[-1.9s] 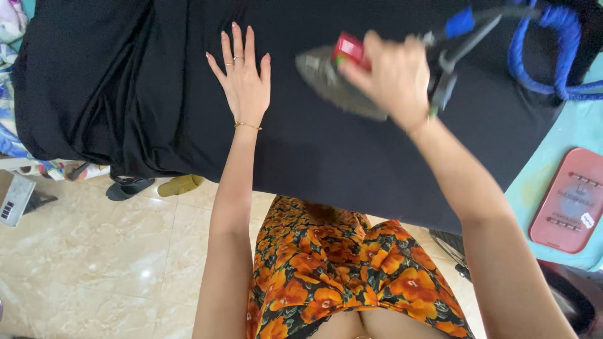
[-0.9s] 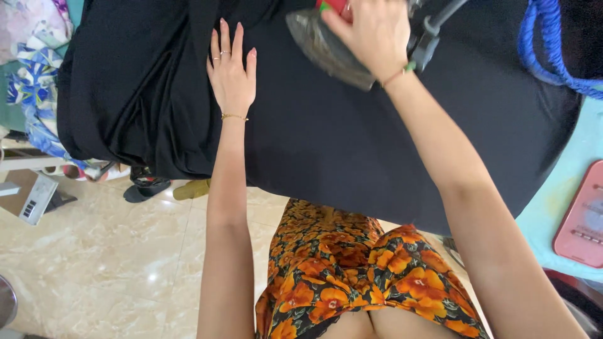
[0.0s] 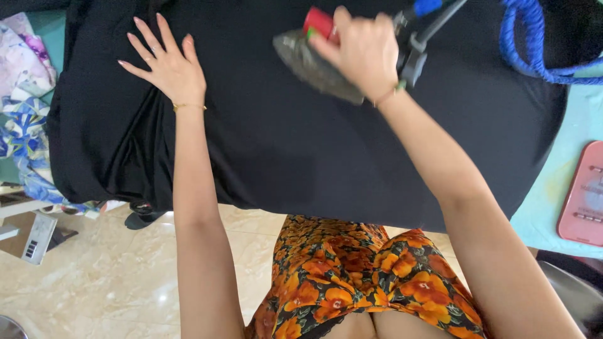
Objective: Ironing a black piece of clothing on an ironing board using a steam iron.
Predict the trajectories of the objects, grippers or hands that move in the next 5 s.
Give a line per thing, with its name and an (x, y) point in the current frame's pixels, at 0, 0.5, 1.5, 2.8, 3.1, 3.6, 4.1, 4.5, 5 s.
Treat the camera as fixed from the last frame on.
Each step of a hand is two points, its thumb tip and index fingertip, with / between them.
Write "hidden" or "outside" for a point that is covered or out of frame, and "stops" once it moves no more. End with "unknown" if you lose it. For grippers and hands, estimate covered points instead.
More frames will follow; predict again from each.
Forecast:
steam iron with red handle and blue hose: (344, 61) (338, 60) hidden hidden (387, 157) (390, 113) (393, 70) (399, 160) hidden
left hand: (190, 38)/(163, 18) (178, 147)/(153, 131) (220, 116)/(201, 97) (295, 106)/(273, 80) (307, 108)/(299, 77) (305, 104)/(294, 72) (299, 102)/(286, 72) (319, 111)/(299, 82) (319, 111)/(300, 87)

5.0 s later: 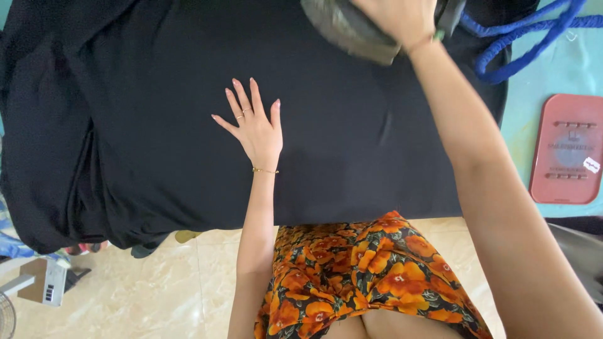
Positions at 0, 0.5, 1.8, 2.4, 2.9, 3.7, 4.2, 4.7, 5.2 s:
steam iron with red handle and blue hose: hidden hidden (435, 47) (445, 119) (446, 124) (449, 132) (437, 182) (449, 178) (443, 120)
left hand: (276, 100)/(251, 80) (272, 100)/(247, 80) (325, 118)/(307, 91) (312, 129)/(290, 105) (323, 146)/(305, 120) (317, 161)/(304, 131) (296, 157)/(281, 129) (294, 156)/(278, 129) (307, 148)/(294, 120)

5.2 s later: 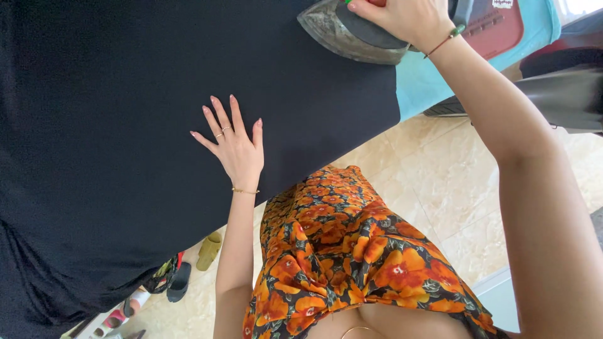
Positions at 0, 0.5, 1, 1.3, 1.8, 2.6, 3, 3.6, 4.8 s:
steam iron with red handle and blue hose: (372, 24) (370, 76) (384, 48) (445, 50) (505, 23) outside stops
black garment: (184, 113) (184, 113) (184, 113) (184, 113) (184, 113) (173, 103) (165, 104) (170, 100) (172, 58)
left hand: (258, 121)/(231, 98) (259, 119)/(230, 98) (258, 114)/(232, 95) (258, 114)/(233, 95) (261, 114)/(234, 95) (54, 170)/(15, 173) (31, 142)/(19, 145) (9, 216)/(3, 220) (12, 3)/outside
right hand: (357, 13)/(375, 8) (346, 81)/(375, 58) (370, 51)/(393, 25) (468, 58)/(462, 40) outside (414, 57)/(430, 37) (403, 51)/(414, 52) (434, 88)/(435, 89) (417, 83)/(427, 75)

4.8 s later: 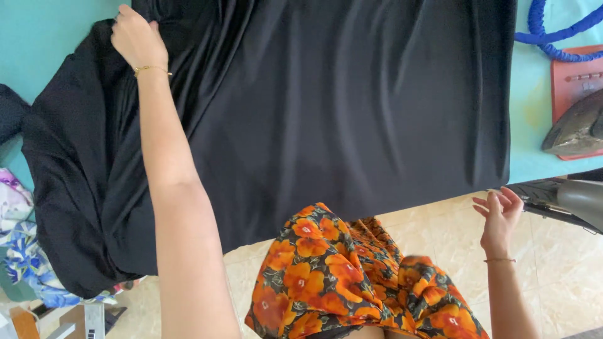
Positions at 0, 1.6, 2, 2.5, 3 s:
black garment: (283, 118) (283, 77) (269, 111) (276, 129) (283, 135)
left hand: (149, 20)/(120, 6) outside (163, 153)/(120, 147) (129, 194)/(129, 196) (118, 237)/(114, 244)
right hand: (493, 195)/(503, 189) (474, 178)/(493, 165) (482, 180)/(500, 176) (504, 190)/(492, 182) (526, 189)/(515, 190)

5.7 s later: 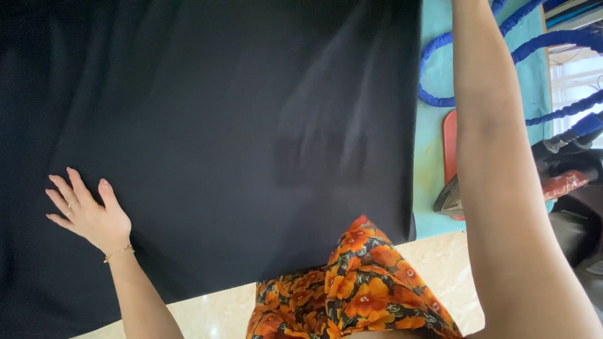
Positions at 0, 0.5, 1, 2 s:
black garment: (212, 141) (206, 139) (194, 141) (192, 160)
left hand: (104, 182)/(71, 171) (101, 182)/(67, 172) (89, 182)/(55, 171) (96, 191)/(64, 180)

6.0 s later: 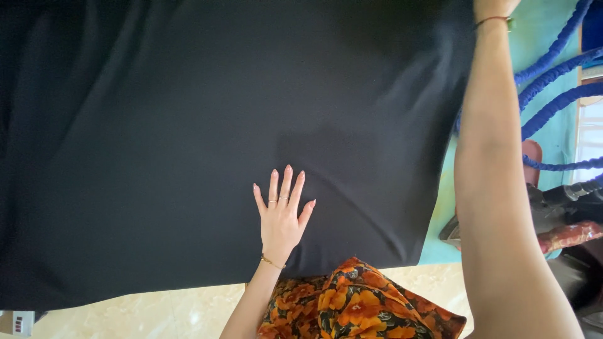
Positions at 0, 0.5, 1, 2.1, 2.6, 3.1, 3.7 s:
black garment: hidden (226, 141) (210, 169) (210, 169) (206, 187) (187, 210) (187, 210)
left hand: (314, 201)/(302, 173) (311, 204)/(300, 176) (307, 220)/(296, 190) (318, 301)/(325, 263) (342, 266)/(342, 232) (369, 333)/(381, 309) (327, 302)/(333, 276)

